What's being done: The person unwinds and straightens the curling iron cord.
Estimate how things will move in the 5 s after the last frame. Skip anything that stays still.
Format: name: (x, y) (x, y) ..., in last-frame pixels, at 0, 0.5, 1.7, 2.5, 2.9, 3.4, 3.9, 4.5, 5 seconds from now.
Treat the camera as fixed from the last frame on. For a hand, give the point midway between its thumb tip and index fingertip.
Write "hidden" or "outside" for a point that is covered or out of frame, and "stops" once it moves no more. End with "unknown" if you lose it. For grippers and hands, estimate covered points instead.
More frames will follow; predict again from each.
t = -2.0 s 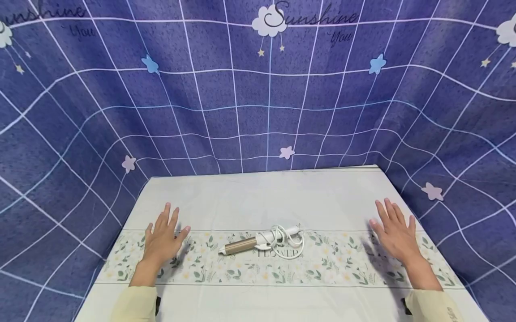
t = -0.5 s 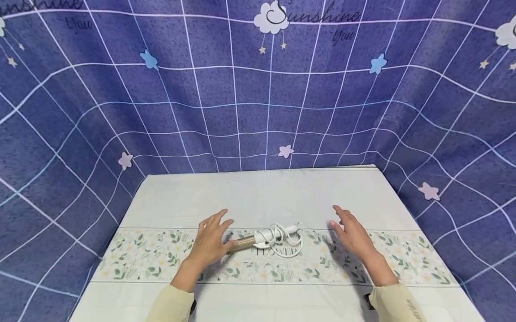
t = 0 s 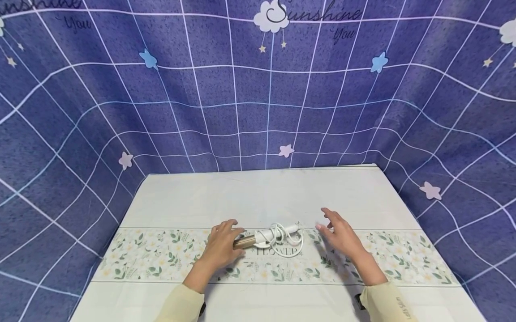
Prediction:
white and gold curling iron with cord: (260, 238) (260, 238) (260, 237) (260, 231) (261, 229) (262, 228) stops
left hand: (239, 240) (242, 243) (243, 241) (243, 235) (245, 233) stops
right hand: (313, 216) (309, 215) (300, 217) (297, 214) (297, 212) (297, 211) (296, 215) (296, 210) (297, 210)

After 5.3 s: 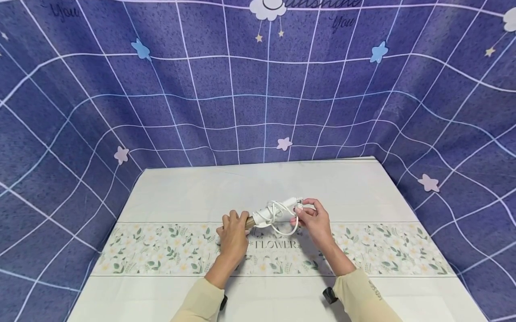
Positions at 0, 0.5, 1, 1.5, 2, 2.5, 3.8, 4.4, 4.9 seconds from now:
white and gold curling iron with cord: (260, 218) (259, 217) (257, 215) (255, 213) (255, 216) (256, 225) (249, 224) (241, 223) (235, 217)
left hand: (243, 223) (243, 223) (241, 221) (240, 221) (240, 224) (239, 229) (231, 227) (222, 226) (217, 223)
right hand: (293, 206) (292, 208) (292, 207) (301, 205) (309, 202) (326, 193) (355, 191) (379, 188) (384, 193)

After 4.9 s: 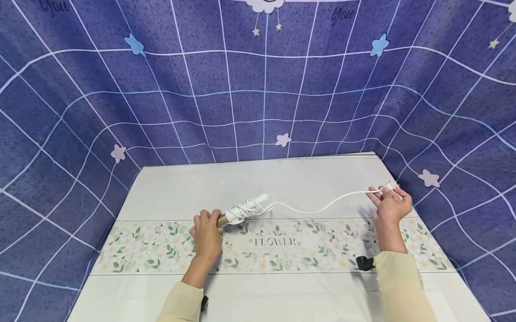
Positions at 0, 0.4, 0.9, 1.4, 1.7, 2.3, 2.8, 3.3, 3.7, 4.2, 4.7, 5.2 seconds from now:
white and gold curling iron with cord: (234, 215) (233, 213) (233, 212) (234, 211) (234, 211) (235, 210) (235, 209) (237, 208) (239, 207) (241, 207) stops
left hand: (216, 221) (215, 220) (216, 219) (217, 219) (218, 218) (218, 217) (219, 216) (220, 215) (223, 214) (225, 214) stops
right hand: (384, 189) (383, 194) (375, 198) (370, 200) (368, 199) (370, 200) (355, 188) (317, 187) (295, 190) (281, 196) (275, 201) (271, 204)

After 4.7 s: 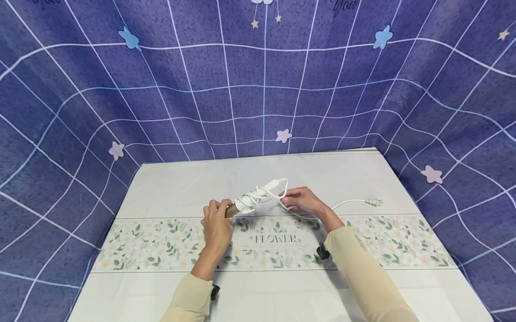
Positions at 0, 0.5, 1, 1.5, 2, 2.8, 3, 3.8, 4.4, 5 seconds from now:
white and gold curling iron with cord: (244, 204) (244, 203) (242, 203) (242, 206) (243, 212) (232, 208) (228, 207) (231, 218) (218, 210) (213, 209)
left hand: (227, 211) (227, 211) (226, 211) (227, 212) (227, 218) (216, 217) (214, 216) (212, 222) (201, 219) (197, 220)
right hand: (276, 198) (271, 201) (272, 205) (275, 201) (288, 184) (301, 177) (303, 176) (318, 162) (331, 161) (328, 169)

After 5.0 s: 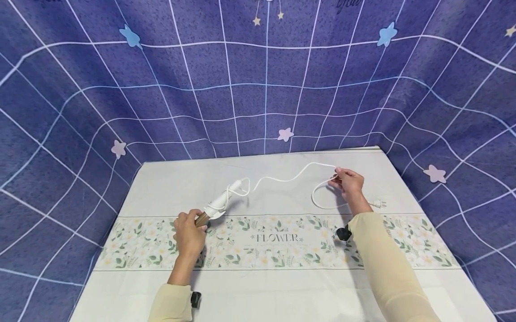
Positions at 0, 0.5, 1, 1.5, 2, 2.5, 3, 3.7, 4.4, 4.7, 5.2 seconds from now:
white and gold curling iron with cord: (214, 208) (218, 204) (220, 202) (221, 200) (222, 200) (223, 199) (227, 197) (229, 212) (210, 204) (203, 203) (202, 200)
left hand: (198, 219) (202, 215) (204, 213) (206, 212) (207, 210) (208, 209) (213, 208) (213, 218) (195, 217) (188, 217) (189, 214)
right hand: (330, 168) (322, 171) (317, 168) (311, 168) (289, 185) (268, 199) (268, 192) (298, 166) (317, 163) (321, 165) (316, 168)

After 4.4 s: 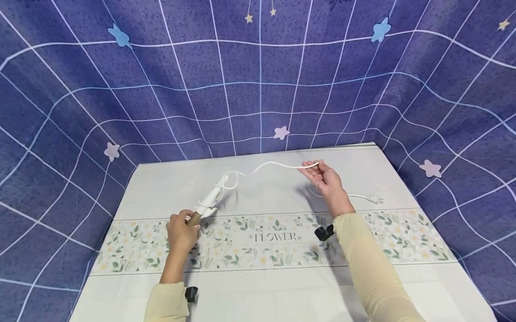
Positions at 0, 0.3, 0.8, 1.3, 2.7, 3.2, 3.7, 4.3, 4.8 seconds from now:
white and gold curling iron with cord: (206, 205) (199, 205) (198, 201) (200, 200) (205, 196) (209, 193) (215, 192) (220, 211) (210, 210)
left hand: (191, 219) (184, 219) (185, 216) (187, 214) (193, 210) (197, 207) (203, 207) (203, 221) (192, 224)
right hand: (313, 161) (317, 163) (312, 166) (304, 170) (289, 180) (266, 192) (257, 191) (274, 164) (293, 158)

